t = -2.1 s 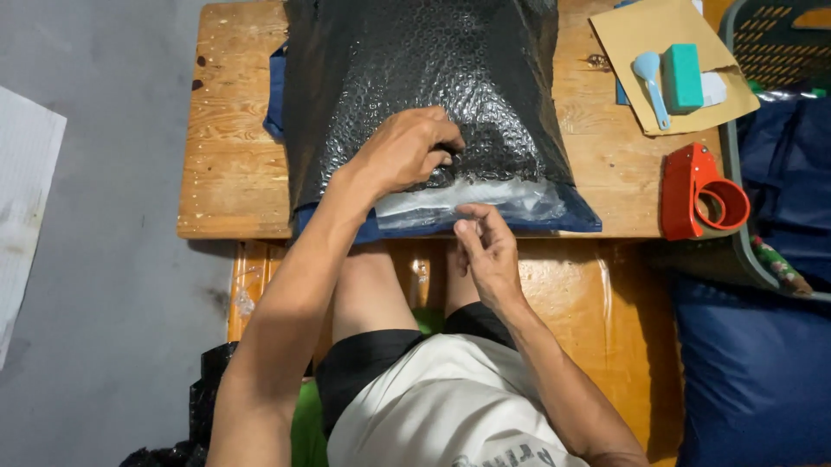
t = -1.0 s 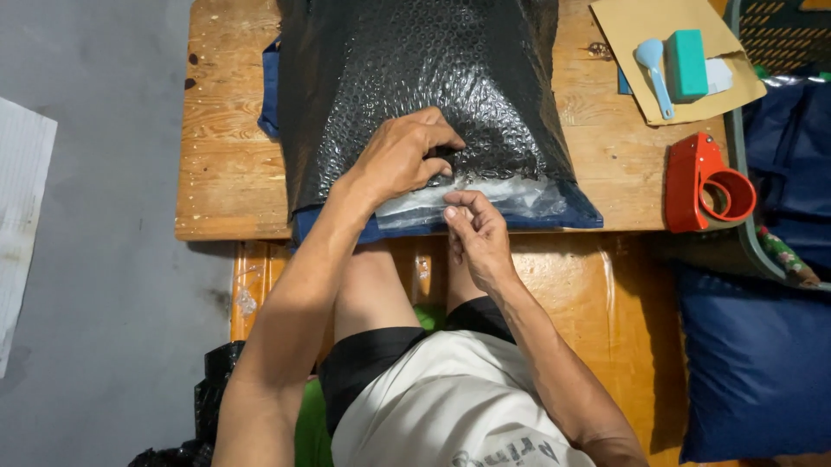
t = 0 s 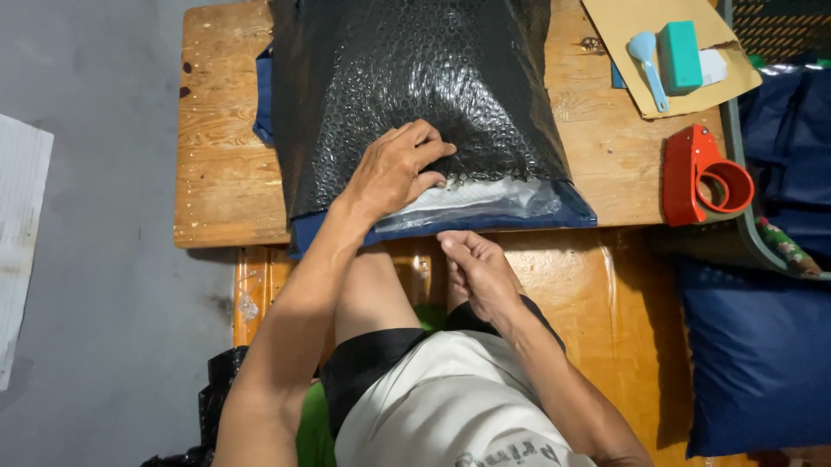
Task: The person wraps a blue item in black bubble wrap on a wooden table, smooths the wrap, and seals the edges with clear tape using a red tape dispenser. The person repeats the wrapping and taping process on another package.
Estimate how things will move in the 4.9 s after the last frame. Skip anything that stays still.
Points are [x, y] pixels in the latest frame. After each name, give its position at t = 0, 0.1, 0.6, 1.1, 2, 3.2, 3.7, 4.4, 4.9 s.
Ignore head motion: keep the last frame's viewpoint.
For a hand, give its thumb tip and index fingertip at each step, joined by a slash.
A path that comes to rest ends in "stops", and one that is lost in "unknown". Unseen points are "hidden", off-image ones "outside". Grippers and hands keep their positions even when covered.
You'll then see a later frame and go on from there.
black bubble wrap sheet: [413, 78] [413, 79] [411, 74] [410, 75] [413, 75] [410, 25] [419, 42] outside hidden
black bubble wrap sheet: hidden hidden hidden hidden hidden outside outside outside [434, 98]
left hand: [446, 181]/[450, 155] [449, 184]/[451, 155] [442, 224]/[453, 149] [446, 228]/[453, 152] [436, 170]/[452, 157] [449, 176]/[441, 109] outside outside [299, 278]/[265, 227]
right hand: [444, 243]/[437, 240] [449, 234]/[450, 224] [438, 162]/[479, 115] [434, 199]/[473, 120] [448, 194]/[475, 120] [458, 140]/[501, 61] outside outside [556, 247]/[557, 241]

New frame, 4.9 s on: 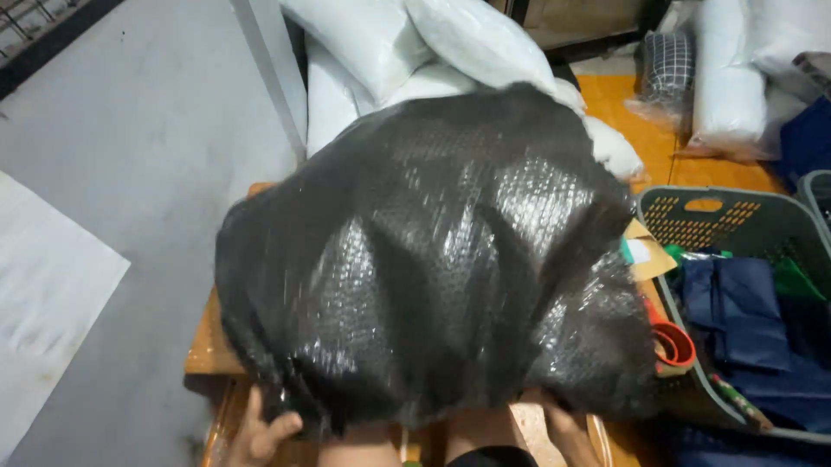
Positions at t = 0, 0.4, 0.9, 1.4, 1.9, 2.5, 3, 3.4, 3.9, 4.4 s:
black bubble wrap sheet: hidden hidden hidden hidden hidden hidden hidden hidden [411, 221] [414, 249]
black bubble wrap sheet: [435, 266] [429, 304] [423, 290] [419, 278] [426, 284] [427, 280] [425, 274] [413, 128] [388, 387] [416, 443]
blue and white packaged item: hidden hidden hidden hidden hidden hidden hidden hidden [315, 248] [436, 438]
left hand: [300, 415]/[277, 361] [257, 360]/[262, 338] [281, 221]/[294, 235] [319, 180]/[316, 183] [335, 164]/[327, 171] [333, 163]/[314, 167] [320, 137]/[305, 138] [196, 11]/outside [266, 430]/[246, 427] outside
right hand: [539, 398]/[539, 392] [684, 373]/[667, 371] [526, 180]/[520, 206] [509, 152]/[530, 165] [512, 151]/[532, 165] [517, 158]/[522, 160] [512, 131]/[522, 129] outside [584, 396]/[582, 373] [615, 465]/[616, 418]

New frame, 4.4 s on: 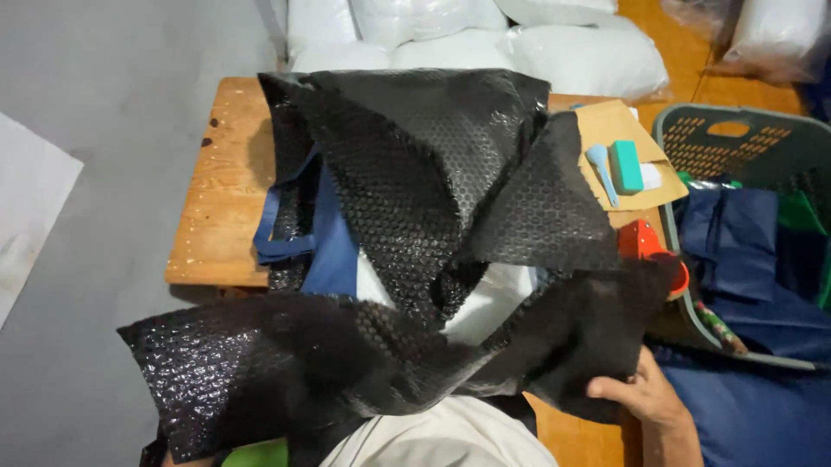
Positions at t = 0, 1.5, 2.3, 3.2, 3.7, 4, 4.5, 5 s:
black bubble wrap sheet: [409, 169] [414, 214] [419, 222] [411, 132] stops
black bubble wrap sheet: [403, 363] [422, 421] [422, 421] [422, 421] [422, 421] outside outside [412, 276]
left hand: [186, 446]/[188, 443] [270, 270]/[267, 259] [268, 80]/[270, 109] [259, 250]/[248, 247] outside/[265, 416] outside/[246, 454] outside [139, 311]/[198, 270]
right hand: [592, 388]/[598, 347] [568, 266]/[570, 276] [544, 96]/[545, 104] [587, 199]/[587, 201] [597, 411]/[593, 378] [565, 455]/[574, 415] outside [608, 284]/[611, 266]

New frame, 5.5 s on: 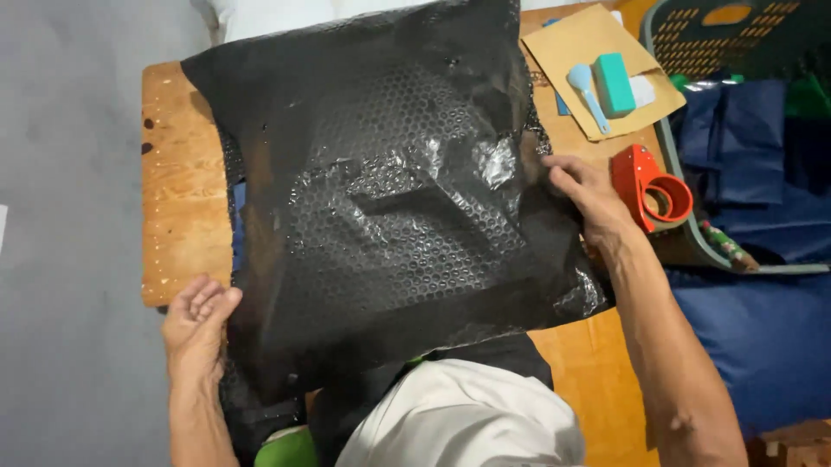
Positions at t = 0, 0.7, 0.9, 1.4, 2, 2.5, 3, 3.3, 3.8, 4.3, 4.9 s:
black bubble wrap sheet: [409, 272] [409, 269] [411, 266] [400, 259] [422, 253] [412, 244] [400, 255] [400, 258] [415, 249] [432, 247] [435, 245]
left hand: [231, 297]/[208, 281] [247, 277]/[247, 266] [256, 272]/[253, 260] [208, 268]/[186, 254] [212, 266]/[173, 233] [198, 260]/[185, 265] [191, 262]/[178, 269] [209, 263]/[202, 258] [254, 202]/[223, 179] [402, 177]/[382, 165] [394, 170]/[376, 165]
right hand: [553, 171]/[547, 163] [525, 175]/[521, 166] [522, 173]/[524, 167] [572, 144]/[583, 142] [573, 169]/[570, 155] [580, 154]/[581, 147] [583, 145]/[577, 134] [562, 157]/[570, 152] [554, 156]/[557, 170] [562, 157]/[564, 170] [564, 145]/[586, 134]

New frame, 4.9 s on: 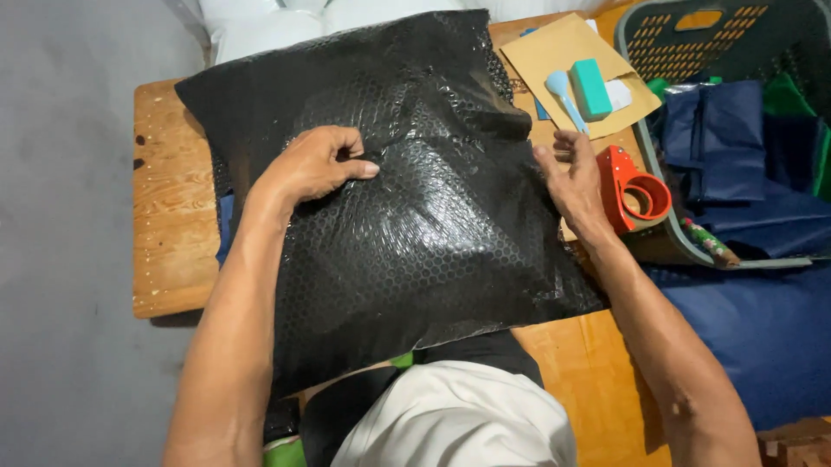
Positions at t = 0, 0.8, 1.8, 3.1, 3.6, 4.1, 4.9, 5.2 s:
black bubble wrap sheet: [415, 246] [387, 260] [377, 254] [356, 257] [385, 257] [396, 252] [405, 250] [398, 254]
left hand: [371, 174]/[354, 169] [373, 175]/[362, 170] [303, 156]/[295, 155] [183, 233]/[170, 222] [329, 199]/[323, 175] [415, 221]/[393, 160] [431, 219]/[407, 162] [431, 219]/[405, 161]
right hand: [538, 146]/[559, 134] [370, 192]/[379, 143] [337, 258]/[354, 179] [323, 261]/[346, 182] [339, 263]/[356, 184] [438, 135]/[447, 100] [518, 94]/[525, 94] [510, 95]/[527, 83]

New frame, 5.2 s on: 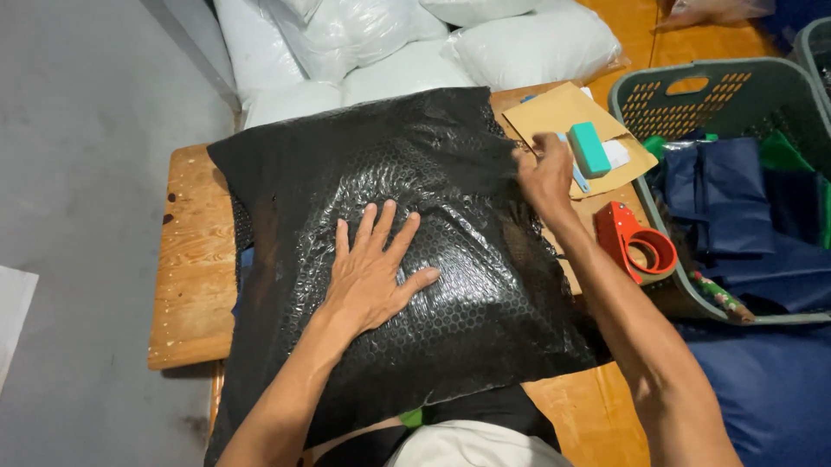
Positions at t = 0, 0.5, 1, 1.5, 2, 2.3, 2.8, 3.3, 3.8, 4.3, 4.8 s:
black bubble wrap sheet: [409, 305] [405, 308] [415, 297] [418, 303] [418, 303] [416, 304] [406, 308] [395, 318] stops
red tape dispenser: [632, 243] [632, 243] [632, 243] [632, 243] [631, 233] [637, 245] [628, 404] [544, 438] [517, 450] [498, 451] outside
left hand: [441, 273]/[416, 218] [435, 276]/[419, 223] [443, 270]/[418, 217] [440, 270]/[421, 213] [440, 275]/[422, 216] [439, 274]/[419, 216] [427, 271]/[408, 215] [469, 397]/[461, 342] [468, 404]/[452, 349] [450, 391]/[449, 354] [446, 401]/[448, 362]
right hand: [514, 154]/[529, 144] [431, 260]/[450, 205] [605, 250]/[635, 251] [583, 310]/[576, 294] [606, 249]/[645, 245] [630, 262]/[647, 267] [658, 429]/[632, 396] outside/[546, 444] outside/[520, 459] outside outside

